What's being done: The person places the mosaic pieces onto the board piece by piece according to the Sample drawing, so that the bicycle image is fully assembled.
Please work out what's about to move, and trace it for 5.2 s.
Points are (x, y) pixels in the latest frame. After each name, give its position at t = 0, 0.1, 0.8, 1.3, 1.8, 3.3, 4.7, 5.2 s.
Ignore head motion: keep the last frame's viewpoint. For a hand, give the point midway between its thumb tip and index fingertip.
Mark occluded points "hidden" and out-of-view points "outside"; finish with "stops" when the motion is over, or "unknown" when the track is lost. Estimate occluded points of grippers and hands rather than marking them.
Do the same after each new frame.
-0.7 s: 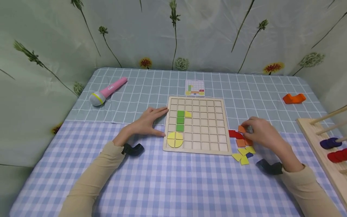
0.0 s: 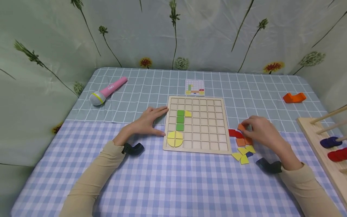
orange square tile: (241, 127) (240, 127) (229, 128) (218, 132) (205, 134) (188, 135) stops
right hand: (241, 129) (241, 128) (229, 130) (216, 135) (204, 137) (185, 136) (212, 137) (229, 140)

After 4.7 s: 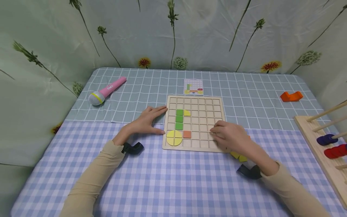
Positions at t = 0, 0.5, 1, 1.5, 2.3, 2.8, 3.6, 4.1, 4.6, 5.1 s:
orange square tile: (238, 141) (238, 141) (238, 141) (238, 140) (239, 141) (232, 138) (217, 137) (208, 136) (200, 136) (198, 135)
right hand: (211, 135) (227, 138) (237, 142) (238, 143) (237, 144) (231, 142) (216, 139) (206, 138) (198, 137) (196, 136)

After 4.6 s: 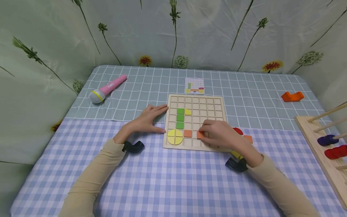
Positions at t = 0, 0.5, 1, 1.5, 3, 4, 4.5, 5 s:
right hand: (199, 136) (197, 136) (194, 135) (198, 134) (241, 135) (248, 141) stops

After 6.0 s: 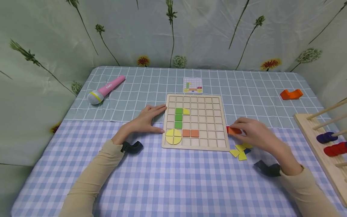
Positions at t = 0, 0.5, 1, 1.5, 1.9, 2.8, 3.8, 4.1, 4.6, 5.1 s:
orange square tile: (232, 131) (220, 132) (210, 133) (205, 134) stops
right hand: (231, 134) (219, 134) (210, 135) (203, 135) (202, 135) (225, 136) (245, 153) (244, 152) (246, 150) (246, 149)

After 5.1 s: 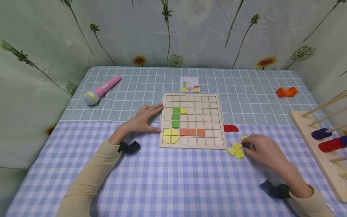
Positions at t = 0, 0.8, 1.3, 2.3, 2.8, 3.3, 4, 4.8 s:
blue semicircle tile: (246, 145) (240, 142) (223, 140) (192, 140) stops
right hand: (243, 147) (237, 144) (221, 142) (188, 140) (189, 140) (189, 139) (195, 134) (219, 126)

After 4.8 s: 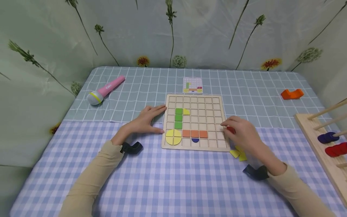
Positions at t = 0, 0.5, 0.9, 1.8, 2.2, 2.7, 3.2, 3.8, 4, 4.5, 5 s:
red quarter-circle tile: (237, 130) (237, 130) (238, 129) (238, 129) (235, 128) (225, 127) (214, 126) stops
right hand: (222, 128) (234, 128) (236, 132) (236, 131) (235, 130) (224, 129) (214, 128) (211, 128) (211, 128) (215, 127) (227, 128)

